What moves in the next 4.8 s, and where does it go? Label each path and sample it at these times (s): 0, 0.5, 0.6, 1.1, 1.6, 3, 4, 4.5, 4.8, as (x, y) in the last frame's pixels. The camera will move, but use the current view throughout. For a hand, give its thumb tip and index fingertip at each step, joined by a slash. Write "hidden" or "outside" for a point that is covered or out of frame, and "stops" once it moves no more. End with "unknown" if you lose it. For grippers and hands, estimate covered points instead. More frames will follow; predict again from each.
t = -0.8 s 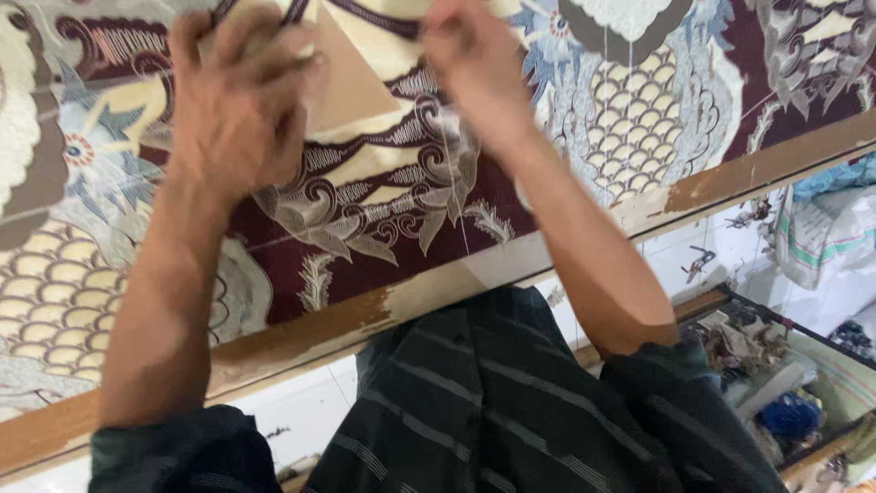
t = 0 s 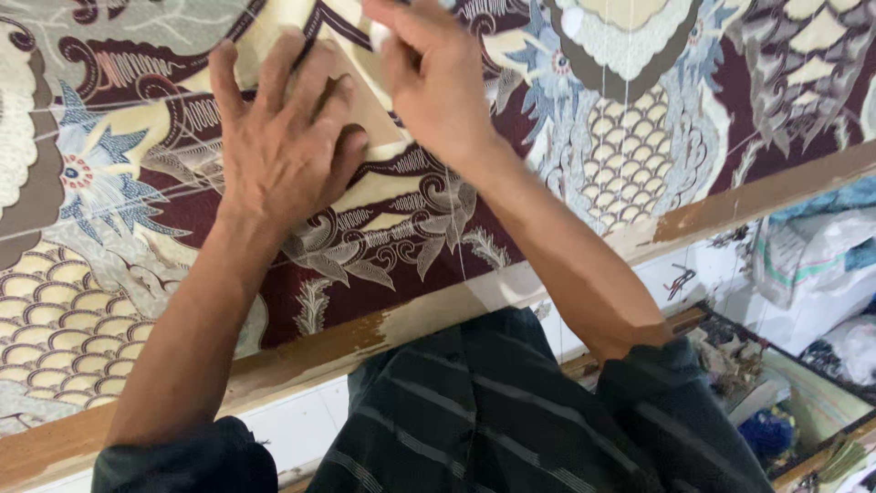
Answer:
triangular brown cardboard template: (359, 104) (349, 113) (350, 109) (362, 106) (326, 120) (443, 169) (281, 77) (242, 62) (257, 70)
small white tailor's chalk: hidden (328, 19) (329, 16) (390, 123) (326, 19) (541, 179) (378, 75) (345, 125) (360, 133)
left hand: (345, 143)/(332, 98) (346, 136)/(334, 79) (340, 132)/(330, 78) (325, 96)/(323, 64) (396, 122)/(361, 65) (440, 189)/(412, 164) (153, 223)/(158, 208) (221, 103)/(200, 38) (222, 103)/(214, 36)
right hand: (392, 42)/(379, 22) (344, 34)/(341, 23) (344, 39)/(339, 28) (401, 118)/(389, 115) (333, 7)/outside (549, 172)/(539, 160) (326, 91)/(334, 75) (303, 91)/(292, 65) (327, 107)/(305, 66)

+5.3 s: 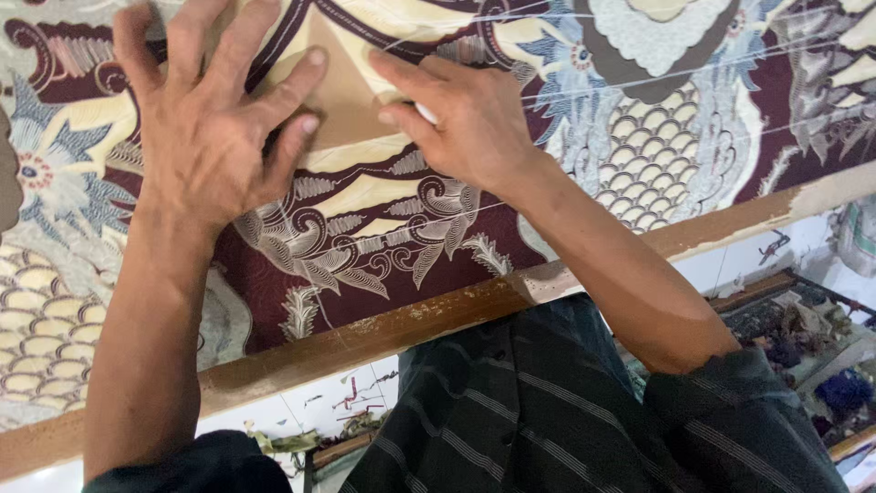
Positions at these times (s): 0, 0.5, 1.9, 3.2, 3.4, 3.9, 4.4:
triangular brown cardboard template: (338, 95) (341, 105) (350, 128) (335, 115) (335, 128) (343, 55) (428, 142)
small white tailor's chalk: (426, 114) (429, 123) (314, 27) (298, 58) (341, 96) (450, 193) (562, 293)
left hand: (294, 132)/(306, 78) (304, 142)/(317, 84) (346, 153)/(324, 87) (382, 156)/(354, 98) (460, 152)/(376, 86) (493, 158)/(430, 85) (449, 196)/(408, 154)
right hand: (382, 114)/(371, 52) (390, 122)/(371, 68) (331, 40)/(319, 16) (331, 55)/(308, 41) (330, 78)/(301, 56) (309, 158)/(292, 163) (575, 287)/(557, 292)

